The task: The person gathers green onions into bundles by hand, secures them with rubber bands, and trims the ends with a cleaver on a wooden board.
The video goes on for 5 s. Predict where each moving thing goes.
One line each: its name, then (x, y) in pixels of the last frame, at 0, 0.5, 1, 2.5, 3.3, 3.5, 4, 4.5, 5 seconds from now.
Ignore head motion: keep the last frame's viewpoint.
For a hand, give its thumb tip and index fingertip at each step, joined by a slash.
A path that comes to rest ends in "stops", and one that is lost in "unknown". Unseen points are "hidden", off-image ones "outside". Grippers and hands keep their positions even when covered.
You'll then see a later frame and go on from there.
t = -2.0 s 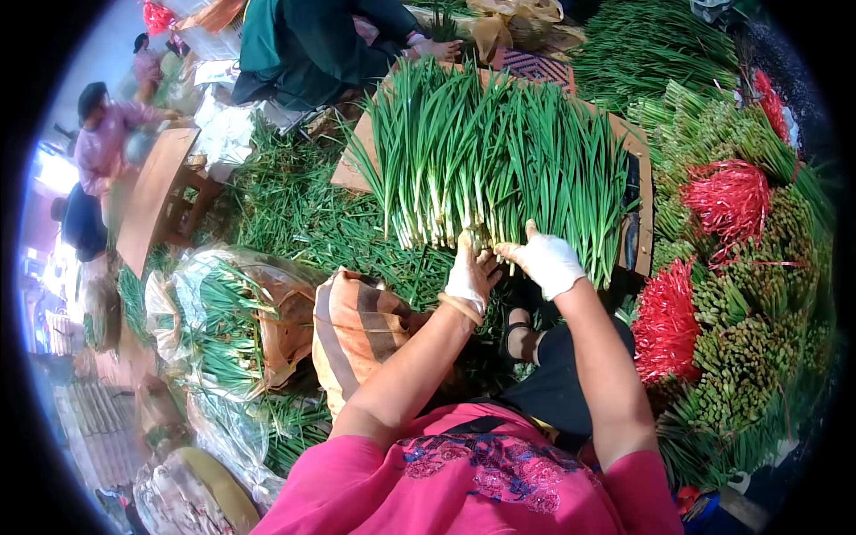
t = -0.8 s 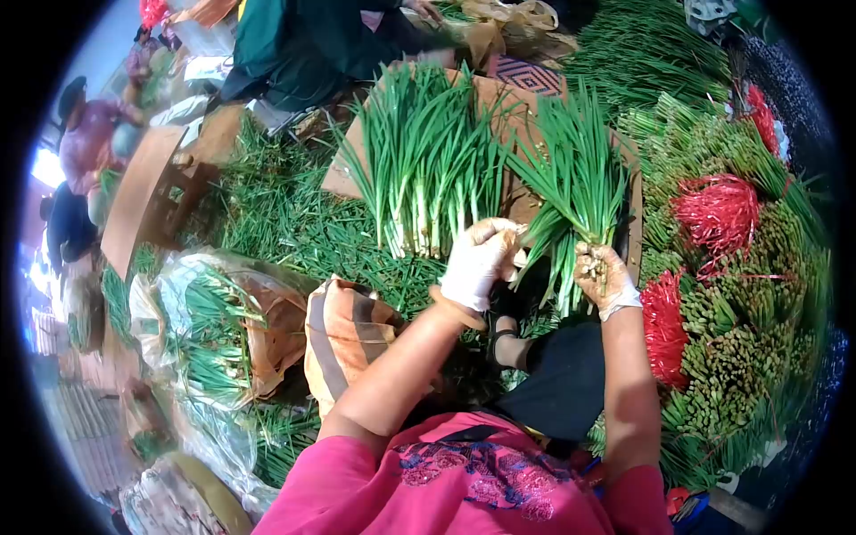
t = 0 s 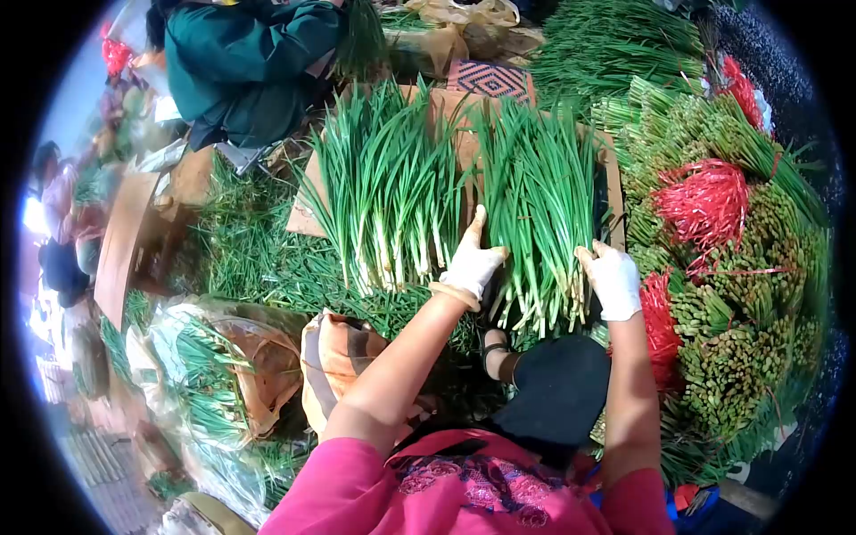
left hand: (504, 252)/(483, 208) (560, 270)/(575, 242) (569, 273)/(581, 249) (508, 234)/(516, 244) (501, 241)/(497, 234) (497, 206)/(494, 201) (508, 142)/(515, 136) (514, 130)/(510, 124) (534, 136)/(537, 128)
right hand: (580, 250)/(596, 243) (581, 258)/(578, 256) (542, 175)/(548, 160) (564, 217)/(557, 212) (507, 197)/(538, 180) (539, 196)/(543, 180) (539, 197)/(545, 180) (549, 178)/(557, 157) (546, 168)/(549, 163)

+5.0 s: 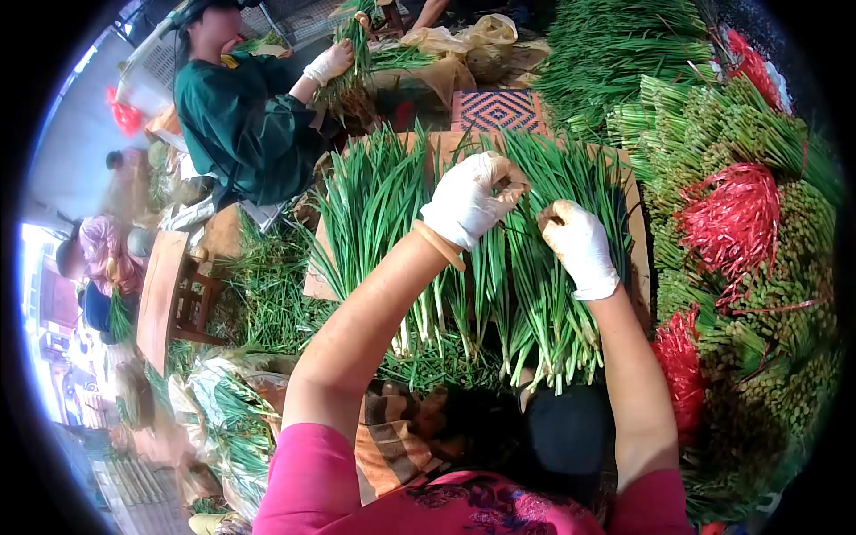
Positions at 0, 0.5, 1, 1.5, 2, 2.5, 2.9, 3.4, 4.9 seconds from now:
large bunch of green onions: (555, 254) (555, 254) (555, 254) (555, 254) (555, 254) (537, 274) (553, 262) (523, 260) (544, 137)
pile of white-stemmed green onions: (381, 221) (381, 221) (381, 221) (379, 241) (369, 239) (362, 240) stops
left hand: (517, 190)/(519, 180) (530, 204)/(533, 212) (262, 381)/(270, 371) (363, 253)/(349, 243) (356, 255)/(329, 233) (446, 291)/(441, 261) (500, 264)/(486, 256) (454, 232)/(485, 242) (568, 212)/(559, 119)
right hand: (542, 218)/(545, 211) (554, 227)/(559, 224) (541, 268)/(537, 246) (394, 290)/(432, 267) (445, 285)/(454, 288) (569, 241)/(563, 228) (581, 289)/(617, 261) (585, 285)/(603, 291) (511, 150)/(525, 116)

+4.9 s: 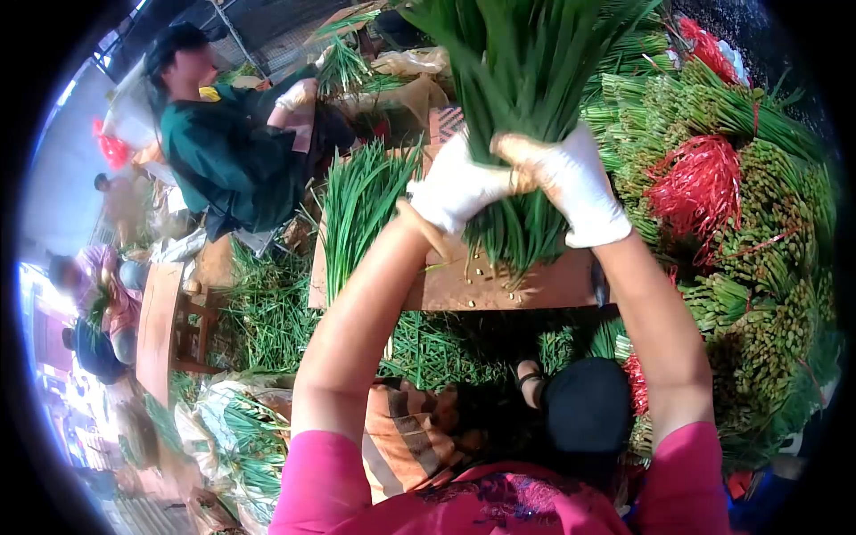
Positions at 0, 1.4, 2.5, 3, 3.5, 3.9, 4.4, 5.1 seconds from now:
large bunch of green onions: (519, 127) (648, 381) (491, 216) (508, 247) (508, 247) (508, 247) (508, 247) (457, 247)
left hand: (544, 184)/(529, 117) (563, 268)/(562, 218) (484, 193)/(455, 181) (467, 245)/(469, 211) (544, 286)/(550, 277) (541, 286)/(556, 261) (506, 224)/(513, 212) (436, 302)/(432, 261)
right hand: (495, 142)/(503, 117) (535, 215)/(539, 171) (494, 185)/(513, 180) (592, 279)/(594, 272) (546, 488)/(555, 478) (561, 299)/(559, 288) (513, 404)/(526, 398) (503, 280)/(480, 263)

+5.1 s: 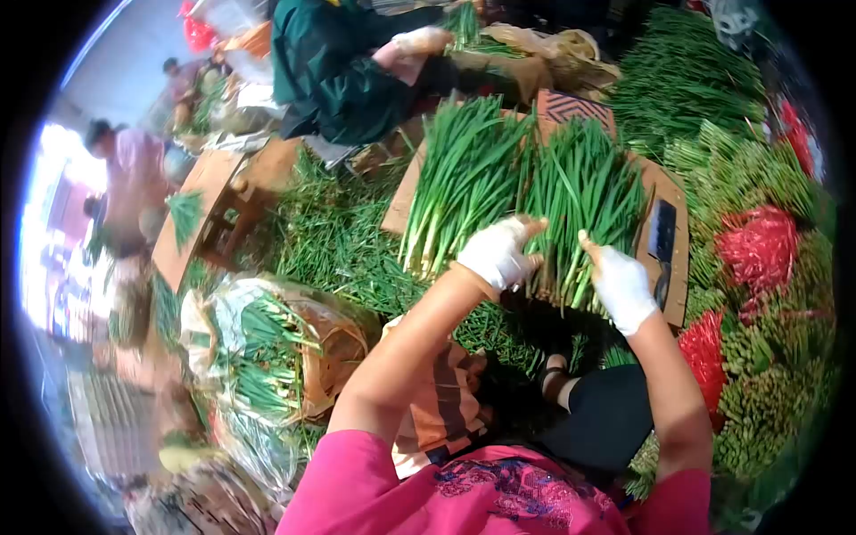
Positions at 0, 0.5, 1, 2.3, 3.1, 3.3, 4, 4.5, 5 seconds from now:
large bunch of green onions: (582, 211) (596, 226) stops
handful of green onions: hidden (490, 195) (485, 200) (525, 221) (558, 100) (527, 61) (414, 238) (352, 311) (297, 328)
left hand: (534, 257)/(543, 219) (462, 223)/(430, 183) (459, 238)/(435, 183) (466, 285)/(486, 279) (563, 224)/(552, 164) (529, 202)/(499, 107) (392, 186)/(430, 132) (279, 279)/(304, 159) (227, 284)/(232, 202)
right hand: (597, 261)/(582, 237) (486, 243)/(474, 253) (475, 240)/(469, 250) (521, 290)/(502, 289) (559, 70)/(535, 72) (499, 89)/(510, 63) (639, 254)/(581, 210) (585, 363)/(594, 364) (476, 431)/(491, 412)

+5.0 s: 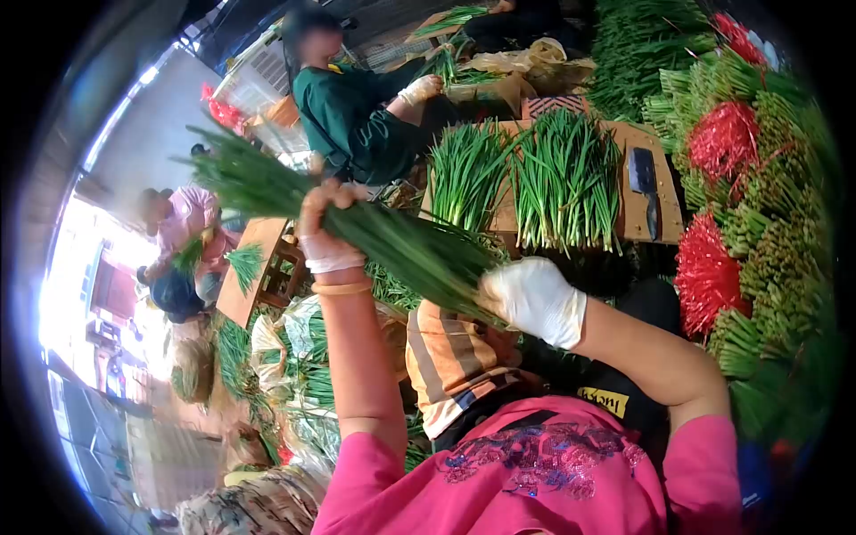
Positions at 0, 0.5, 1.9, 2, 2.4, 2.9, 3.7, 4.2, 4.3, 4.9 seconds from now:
handful of green onions: (354, 227) (360, 271) (355, 259) (359, 247) (390, 256) (534, 152) (552, 172) hidden hidden hidden
left hand: (319, 195)/(319, 166) (276, 217)/(286, 221) (278, 211)/(287, 211) (305, 204)/(316, 203) (343, 217)/(339, 182) (540, 115)/(552, 109) (557, 138)/(537, 130) (555, 161)/(530, 149) (559, 161)/(533, 144) (559, 157)/(543, 138)
right hand: (485, 304)/(496, 293) (513, 355)/(506, 319) (579, 275)/(587, 274) (523, 307)/(545, 286) (508, 312)/(523, 306) (525, 211)/(530, 166) (581, 152)/(591, 123) (562, 265)/(559, 266) (580, 228)/(582, 225) (579, 246)/(577, 239)

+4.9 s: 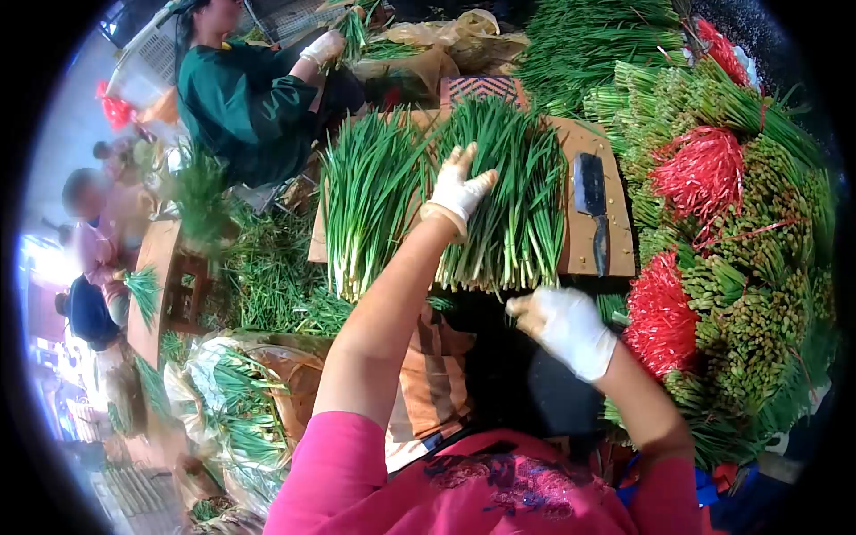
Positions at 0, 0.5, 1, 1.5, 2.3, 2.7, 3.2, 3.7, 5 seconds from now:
loose bunch of untrimmed green onions: (201, 201) (201, 201) (201, 201) (201, 201) (201, 201) (238, 265) (245, 250) (257, 254) (175, 394)
left hand: (493, 175)/(473, 146) (510, 212)/(479, 161) (500, 222)/(462, 165) (376, 375)/(373, 356) (370, 303)/(368, 285) (331, 269)/(321, 276) (327, 274)/(314, 274) (300, 280)/(300, 290) (263, 376)/(254, 345)
right hand: (521, 320)/(517, 310) (504, 267)/(508, 270) (464, 349)/(464, 344) (438, 363)/(434, 335) (376, 370)/(381, 339) (352, 380)/(352, 371) (353, 389)/(323, 373) (355, 386)/(342, 375) (316, 378)/(307, 345)

